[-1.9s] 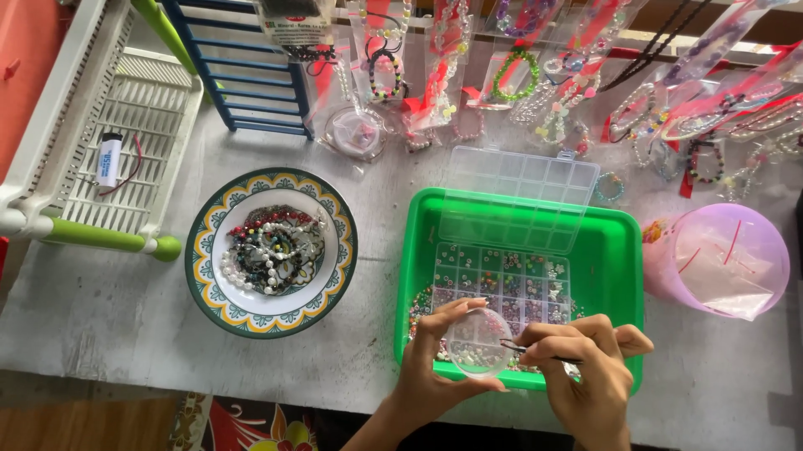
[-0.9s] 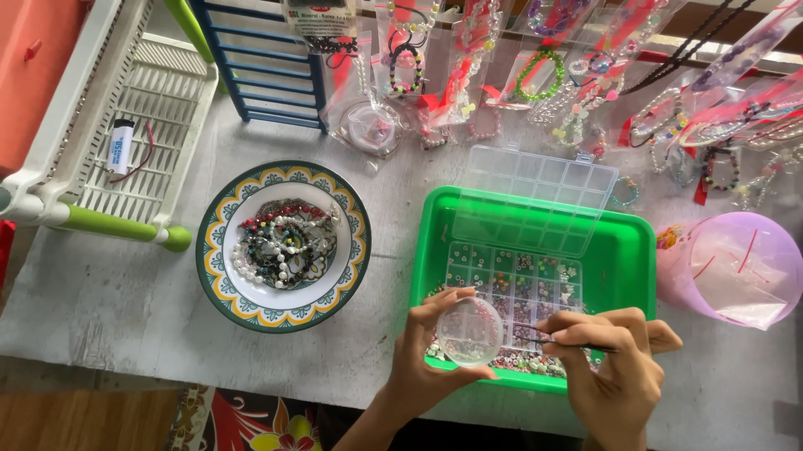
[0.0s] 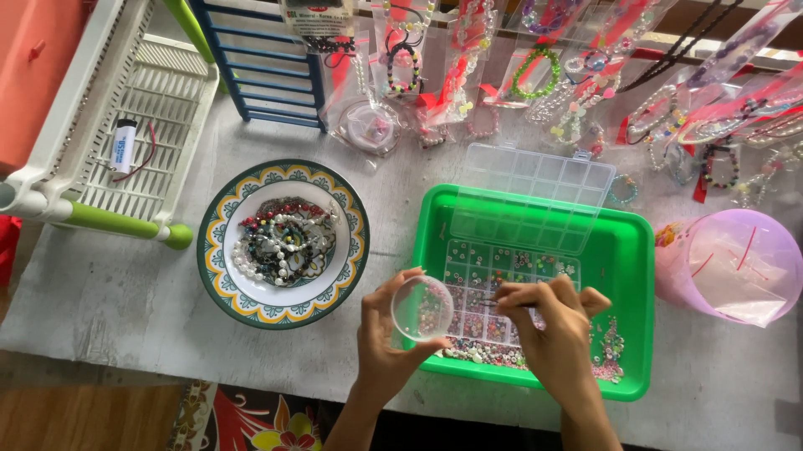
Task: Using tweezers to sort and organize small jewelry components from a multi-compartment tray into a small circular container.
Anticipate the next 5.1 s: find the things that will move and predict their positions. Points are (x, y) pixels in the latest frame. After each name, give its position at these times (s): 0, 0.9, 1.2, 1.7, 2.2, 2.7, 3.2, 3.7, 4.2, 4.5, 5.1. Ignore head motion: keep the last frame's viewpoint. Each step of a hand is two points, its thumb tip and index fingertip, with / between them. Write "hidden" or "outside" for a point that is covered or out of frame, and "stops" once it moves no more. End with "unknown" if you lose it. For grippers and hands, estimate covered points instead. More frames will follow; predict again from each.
small clear round container: (422, 308) (466, 333) (470, 334) (473, 328) (498, 335) (522, 352) (514, 350) (506, 342) (523, 359) (516, 357) (462, 320)
dark metal tweezers: (517, 302) (520, 339) (524, 340) (592, 322) (595, 316) (578, 370) (590, 368) (583, 335) (546, 390) (573, 379) (575, 312)
left hand: (449, 346)/(402, 283) (490, 377)/(453, 303) (493, 378)/(458, 303) (496, 370)/(459, 296) (520, 380)/(485, 303) (542, 404)/(511, 318) (535, 402)/(504, 318) (526, 389)/(493, 309) (540, 402)/(516, 330) (534, 407)/(505, 327) (486, 358)/(447, 291)
right hand: (501, 301)/(501, 307) (512, 333)/(506, 339) (516, 330)/(509, 340) (590, 315)/(586, 324) (583, 316)/(588, 318) (576, 354)/(573, 366) (594, 347)/(585, 369) (573, 336)/(578, 336) (537, 379)/(533, 388) (586, 361)/(577, 386) (564, 311)/(564, 317)

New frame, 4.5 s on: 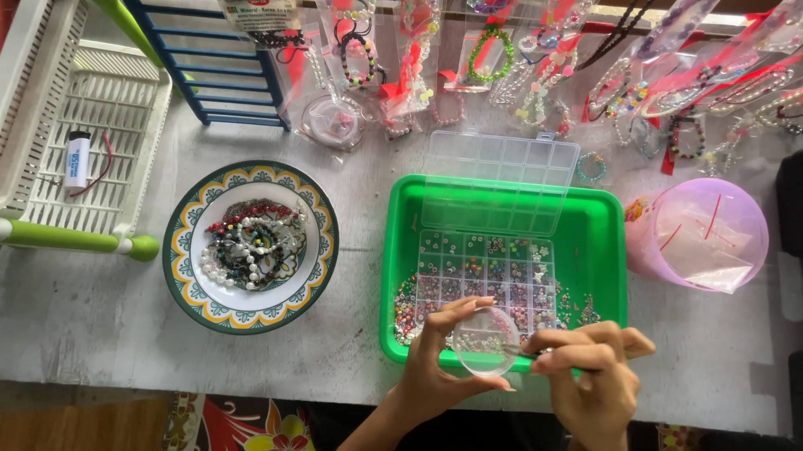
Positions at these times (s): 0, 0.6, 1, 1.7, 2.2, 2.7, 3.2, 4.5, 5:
small clear round container: (486, 341) (432, 308) (455, 319) (487, 342) (486, 341) (472, 327) stops
dark metal tweezers: (542, 358) (550, 292) (636, 324) (540, 330) (580, 327) (558, 321) (558, 322) (572, 294) (568, 298)
left hand: (506, 389)/(473, 312) (457, 345)/(414, 280) (479, 363)/(439, 288) (508, 392)/(476, 314) (506, 392)/(473, 312) (495, 376)/(457, 298) stops
right hand: (554, 339)/(546, 364) (539, 292)/(540, 298) (616, 311)/(632, 327) (539, 316)/(554, 327) (569, 315)/(594, 324) (548, 319)/(554, 321) (549, 322)/(556, 322) (560, 293)/(573, 296) (560, 296)/(573, 298)

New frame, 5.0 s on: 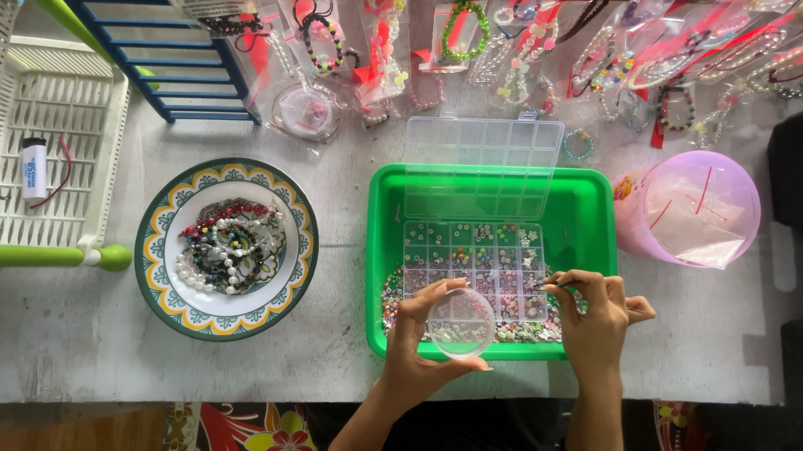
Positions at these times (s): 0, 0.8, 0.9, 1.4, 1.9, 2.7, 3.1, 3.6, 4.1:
small clear round container: (460, 323) (460, 325) (461, 325) (460, 325) (467, 330) (476, 341) (447, 326) stops
dark metal tweezers: (557, 284) (558, 278) (561, 278) (556, 275) (593, 306) (524, 325) (564, 290) (542, 276) (539, 271)
left hand: (487, 369)/(446, 295) (486, 372)/(445, 295) (484, 371)/(444, 294) (486, 371)/(444, 295) (491, 378)/(450, 298) (498, 388)/(463, 308) (473, 373)/(432, 294) (476, 373)/(433, 294) (477, 366)/(435, 298)
right hand: (549, 282)/(562, 284) (551, 276)/(564, 280) (555, 274)/(568, 280) (549, 271)/(561, 274) (584, 304)/(595, 307) (514, 310)/(511, 322) (559, 283)/(560, 295) (541, 275)/(537, 282) (530, 270)/(532, 275)

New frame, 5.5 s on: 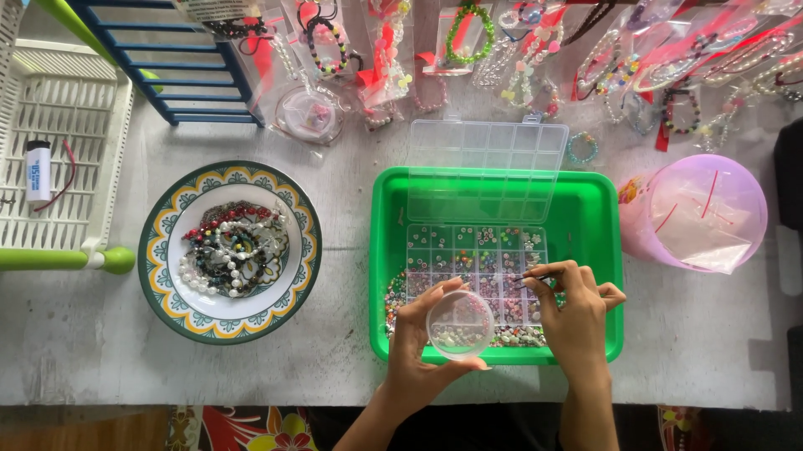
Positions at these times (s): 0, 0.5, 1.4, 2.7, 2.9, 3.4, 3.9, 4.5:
dark metal tweezers: (540, 278) (542, 278) (535, 277) (533, 281) (543, 296) (541, 303) (540, 303) (542, 312)
right hand: (528, 279)/(532, 279) (533, 279)/(535, 282) (526, 275)/(530, 278) (522, 277)/(524, 283) (536, 293)/(541, 298) (535, 306)/(540, 309) (532, 303)/(536, 306) (533, 310)/(531, 313)

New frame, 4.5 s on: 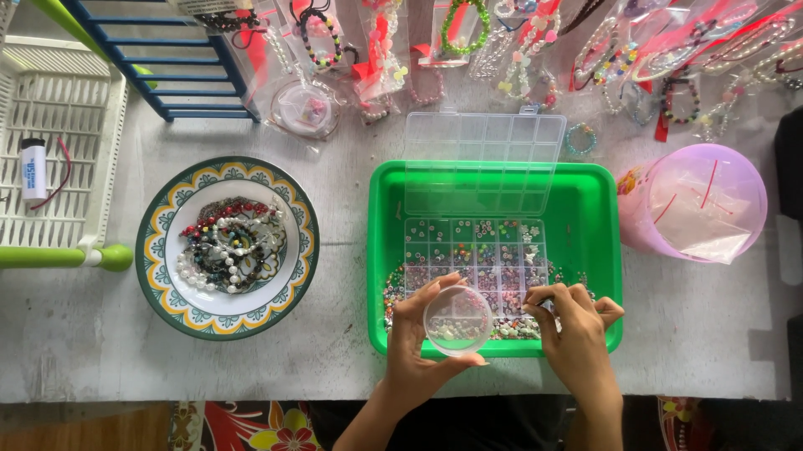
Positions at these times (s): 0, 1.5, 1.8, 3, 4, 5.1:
small clear round container: (457, 321) (455, 321) (457, 322) (452, 318) (451, 320) (423, 305)
dark metal tweezers: (541, 304) (529, 293) (529, 295) (510, 303) (510, 302) (556, 281)
left hand: (483, 365)/(439, 292) (481, 365)/(437, 293) (482, 363)/(438, 292) (477, 362)/(433, 291) (478, 363)/(432, 292) (450, 341)/(399, 278)
right hand: (532, 302)/(530, 305) (526, 291)/(522, 299) (525, 290)/(522, 300) (507, 299)/(499, 304) (507, 297)/(499, 304) (544, 278)/(551, 286)

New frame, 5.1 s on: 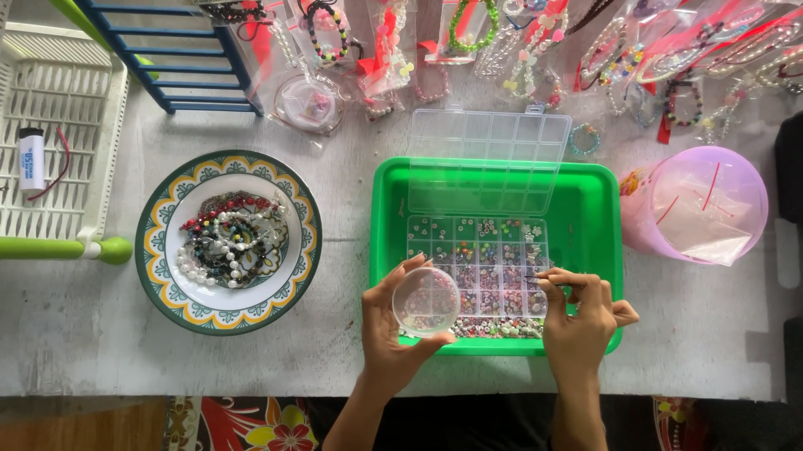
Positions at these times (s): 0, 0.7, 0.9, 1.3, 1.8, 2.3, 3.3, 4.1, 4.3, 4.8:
dark metal tweezers: (557, 281) (543, 273) (545, 274) (548, 276) (527, 253) (533, 251) (573, 268) (568, 277) (560, 275) (530, 274)
right hand: (545, 277)/(552, 285) (539, 275)/(532, 276) (539, 272)/(536, 278) (542, 278)/(540, 283) (511, 243)/(513, 251) (521, 252)/(531, 255) (558, 267)/(571, 272) (556, 273)/(561, 280) (549, 272)/(548, 282) (514, 272)/(519, 279)

